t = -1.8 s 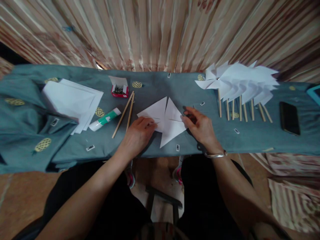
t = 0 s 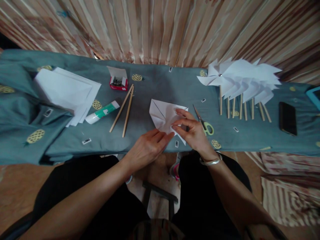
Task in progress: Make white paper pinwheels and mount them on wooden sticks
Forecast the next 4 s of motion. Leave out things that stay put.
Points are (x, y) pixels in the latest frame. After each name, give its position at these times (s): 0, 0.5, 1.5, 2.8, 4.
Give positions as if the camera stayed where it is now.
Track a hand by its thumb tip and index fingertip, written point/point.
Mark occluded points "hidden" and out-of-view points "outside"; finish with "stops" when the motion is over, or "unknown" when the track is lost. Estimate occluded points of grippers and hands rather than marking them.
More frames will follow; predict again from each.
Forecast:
left hand: (166, 143)/(172, 137) (166, 143)/(171, 139) (167, 143)/(170, 138) (168, 144)/(169, 141) (163, 137)/(165, 135)
right hand: (173, 126)/(171, 127) (171, 125)/(169, 126) (171, 125)/(169, 125) (172, 127)/(164, 122) (183, 114)/(181, 105)

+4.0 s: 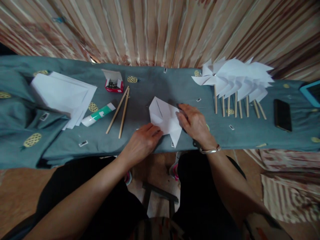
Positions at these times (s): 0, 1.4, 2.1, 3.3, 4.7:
white paper pinwheel: (166, 119) (164, 121) (162, 121) (160, 121) (159, 121)
right hand: (178, 114)/(177, 105) (183, 134)/(173, 130) (172, 128)/(168, 127) (164, 125)/(163, 126) (163, 124)/(160, 124)

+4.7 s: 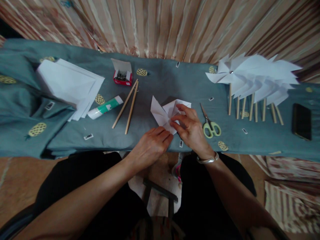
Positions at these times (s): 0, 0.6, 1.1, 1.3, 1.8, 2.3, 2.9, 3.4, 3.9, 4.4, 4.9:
white paper pinwheel: (169, 118) (169, 118) (169, 116) (168, 116) (171, 114) (175, 114) (175, 116) (174, 114) (166, 115) (165, 114) (169, 120)
left hand: (169, 141)/(170, 139) (169, 141)/(169, 140) (168, 141)/(169, 139) (168, 140)/(169, 137) (170, 136)/(172, 132) (166, 133)/(170, 130) (170, 135)/(174, 130) (166, 130)/(170, 127) (163, 133)/(163, 124) (164, 133)/(163, 134) (167, 141)/(166, 142)
right hand: (172, 122)/(169, 122) (174, 124)/(166, 122) (177, 131)/(165, 119) (176, 131)/(167, 117) (180, 131)/(169, 118) (185, 121)/(176, 115) (180, 121)/(174, 118) (191, 110)/(192, 97) (186, 123)/(185, 111) (197, 121)/(188, 114) (183, 131)/(183, 129)

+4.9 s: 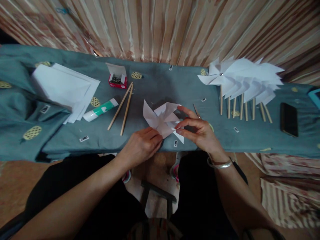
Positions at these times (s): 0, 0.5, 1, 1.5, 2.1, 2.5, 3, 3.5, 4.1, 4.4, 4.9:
wooden stick: (126, 111) (126, 111) (126, 111) (126, 111) (126, 111) (126, 111) (126, 111) (126, 111) (142, 109) (137, 112) (137, 112)
left hand: (161, 141)/(160, 142) (161, 142)/(159, 144) (160, 141)/(158, 143) (160, 142)/(159, 143) (160, 142)/(159, 143) (160, 142)/(159, 143) (156, 137)/(155, 138) (142, 125)/(143, 121) (159, 123)/(158, 118) (154, 113)/(159, 114) (170, 125)/(164, 118)
right hand: (176, 131)/(176, 129) (169, 124)/(168, 125) (165, 124)/(165, 125) (165, 125)/(164, 125) (165, 124)/(162, 124) (165, 125)/(160, 125) (168, 131)/(158, 125) (167, 132)/(159, 126) (169, 130)/(160, 123) (170, 132)/(162, 120) (160, 148)/(163, 121)

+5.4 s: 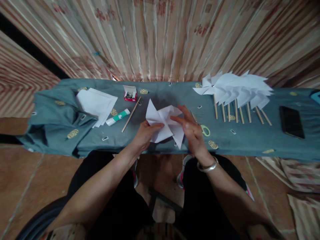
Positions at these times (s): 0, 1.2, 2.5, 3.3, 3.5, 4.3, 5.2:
white paper pinwheel: (165, 124) (170, 123) (158, 109) (72, 87) (70, 87) (84, 89) (94, 90)
left hand: (167, 125)/(164, 123) (170, 126)/(168, 122) (157, 114)/(158, 112) (76, 87)/(74, 87) (74, 87)/(72, 87) (87, 89)/(86, 89) (97, 89)/(97, 89)
right hand: (181, 125)/(172, 118) (170, 124)/(175, 114) (178, 113)/(181, 106) (131, 95)/(129, 97) (128, 95)/(128, 96) (126, 96)/(128, 96) (143, 97)/(144, 99)

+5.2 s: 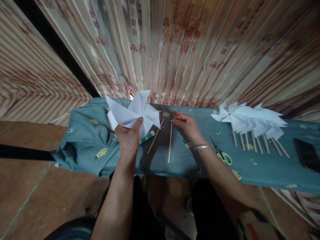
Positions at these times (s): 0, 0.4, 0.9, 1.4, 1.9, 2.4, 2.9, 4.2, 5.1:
white paper pinwheel: (138, 117) (166, 122) (185, 126) (190, 129) (199, 135) (203, 136) (204, 137) (202, 136) (206, 143)
small metal thumbtack: (171, 120) (194, 146) (198, 145) (202, 145) (209, 145) (207, 142) (207, 142) (205, 141) (207, 147)
left hand: (142, 117)/(139, 115) (170, 123)/(165, 121) (189, 128)/(185, 126) (194, 132)/(191, 129) (202, 138)/(199, 135) (207, 141)/(205, 136) (208, 141)/(206, 138) (210, 143)/(204, 138) (214, 149)/(206, 143)
right hand: (172, 121)/(172, 123) (197, 147)/(196, 149) (200, 147)/(197, 145) (201, 148)/(196, 151) (211, 146)/(211, 147) (209, 144)/(209, 144) (210, 144)/(210, 144) (207, 143)/(207, 143) (210, 148)/(222, 127)

